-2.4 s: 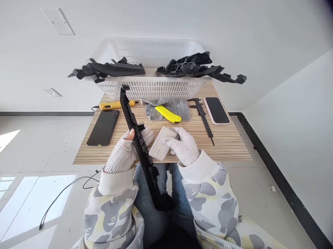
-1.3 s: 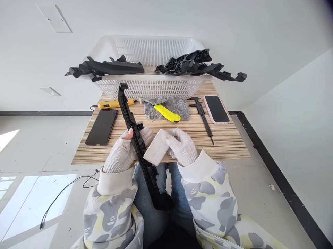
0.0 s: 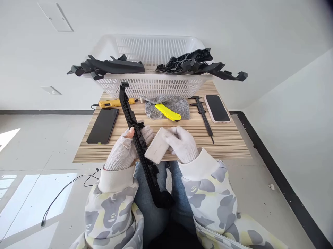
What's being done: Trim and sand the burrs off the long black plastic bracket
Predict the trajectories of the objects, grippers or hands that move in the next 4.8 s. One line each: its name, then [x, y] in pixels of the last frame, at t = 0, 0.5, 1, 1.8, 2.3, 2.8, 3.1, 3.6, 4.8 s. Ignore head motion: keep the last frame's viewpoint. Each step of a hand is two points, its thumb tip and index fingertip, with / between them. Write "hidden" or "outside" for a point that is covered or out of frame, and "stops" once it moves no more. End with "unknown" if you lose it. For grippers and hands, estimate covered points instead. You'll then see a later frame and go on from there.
white and grey sanding block: [159, 146] [158, 143] [161, 143] [158, 154] [160, 152] [161, 153] [161, 152] [148, 162] [153, 149]
right hand: [159, 134]/[162, 136] [164, 132]/[166, 135] [166, 144]/[174, 144] [164, 148]/[158, 140] [166, 142]/[160, 138] [166, 143]/[161, 138] [164, 142]/[160, 136] [154, 154]/[151, 136] [159, 144]/[159, 131]

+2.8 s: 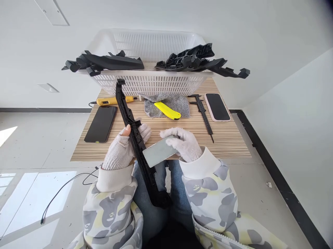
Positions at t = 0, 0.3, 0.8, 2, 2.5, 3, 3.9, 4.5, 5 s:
white and grey sanding block: [160, 151] [161, 150] [148, 160] [152, 148] [170, 123] [168, 124] stops
pink smartphone: [217, 107] [217, 107] [217, 107] [217, 107] [217, 107] [213, 105] [221, 97] stops
right hand: [166, 142]/[161, 137] [163, 140]/[160, 135] [153, 153]/[150, 135] [158, 143]/[158, 129] [171, 130]/[179, 115] [206, 115]/[226, 107] [229, 97]/[234, 94] [232, 98]/[215, 99] [228, 95]/[212, 98]

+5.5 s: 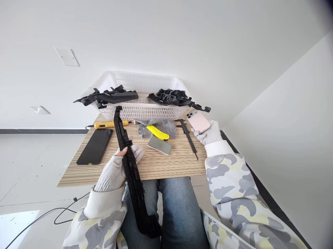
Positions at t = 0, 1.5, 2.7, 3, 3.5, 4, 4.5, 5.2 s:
white and grey sanding block: [160, 145] [160, 145] [161, 145] [157, 153] [155, 158] [156, 156] stops
right hand: [204, 120]/[193, 122] [191, 130]/[205, 123] [163, 153]/[166, 138] [160, 164]/[164, 145] [160, 167]/[158, 149] [161, 165]/[160, 147] stops

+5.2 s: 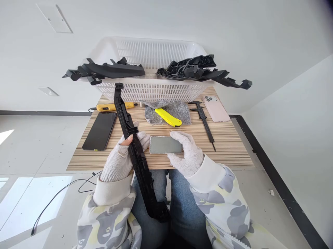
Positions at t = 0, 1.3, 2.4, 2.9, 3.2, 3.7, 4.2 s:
right hand: [171, 153]/[170, 134] [179, 152]/[171, 134] [178, 153]/[168, 135] [173, 152]/[167, 134] [176, 150]/[167, 133] [174, 150]/[168, 133] [173, 148]/[168, 133]

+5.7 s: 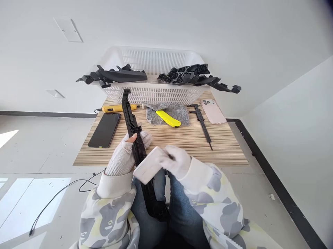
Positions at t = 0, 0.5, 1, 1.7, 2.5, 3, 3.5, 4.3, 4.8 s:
long black plastic bracket: [139, 152] [140, 150] [140, 153] [141, 154] [140, 148] [73, 151] [104, 164] [106, 143] [108, 142]
white and grey sanding block: [150, 165] [144, 165] [168, 143] [149, 168] [158, 156] [191, 137] [181, 136] [169, 134] [169, 134]
left hand: [141, 132]/[139, 126] [141, 131]/[140, 125] [140, 132]/[139, 124] [143, 135]/[139, 122] [148, 142]/[145, 137] [88, 137]/[90, 135] [118, 141]/[122, 128] [118, 129]/[125, 130] [121, 127]/[127, 129]
right hand: [159, 150]/[163, 155] [149, 152]/[158, 155] [181, 138]/[174, 132] [146, 158]/[157, 160] [155, 150]/[163, 151] [192, 140]/[198, 131] unknown

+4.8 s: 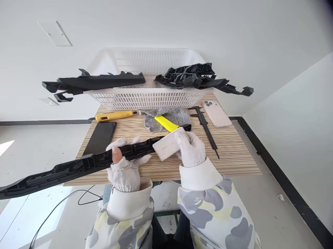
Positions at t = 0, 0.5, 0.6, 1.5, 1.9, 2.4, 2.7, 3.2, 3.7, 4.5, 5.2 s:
long black plastic bracket: [99, 161] [99, 162] [99, 162] [98, 162] [99, 160] [101, 162] [100, 163] [97, 166] [89, 171] [91, 173] [95, 172]
left hand: [114, 143]/[122, 142] [137, 142]/[126, 142] [137, 141]/[126, 143] [132, 142]/[128, 143] [137, 142]/[131, 143] [140, 143]/[135, 140] [138, 143]/[134, 138] [138, 144]/[136, 142] [137, 145]/[139, 144] [136, 146]/[140, 145] [139, 146]/[142, 145]
right hand: [176, 129]/[174, 138] [175, 129]/[174, 138] [175, 129]/[174, 138] [176, 129]/[174, 138] [181, 134]/[181, 138] [171, 141]/[173, 141] [162, 147]/[167, 144] [160, 149]/[161, 145] [160, 144]/[166, 143] [164, 137]/[169, 139] [171, 139]/[172, 142]

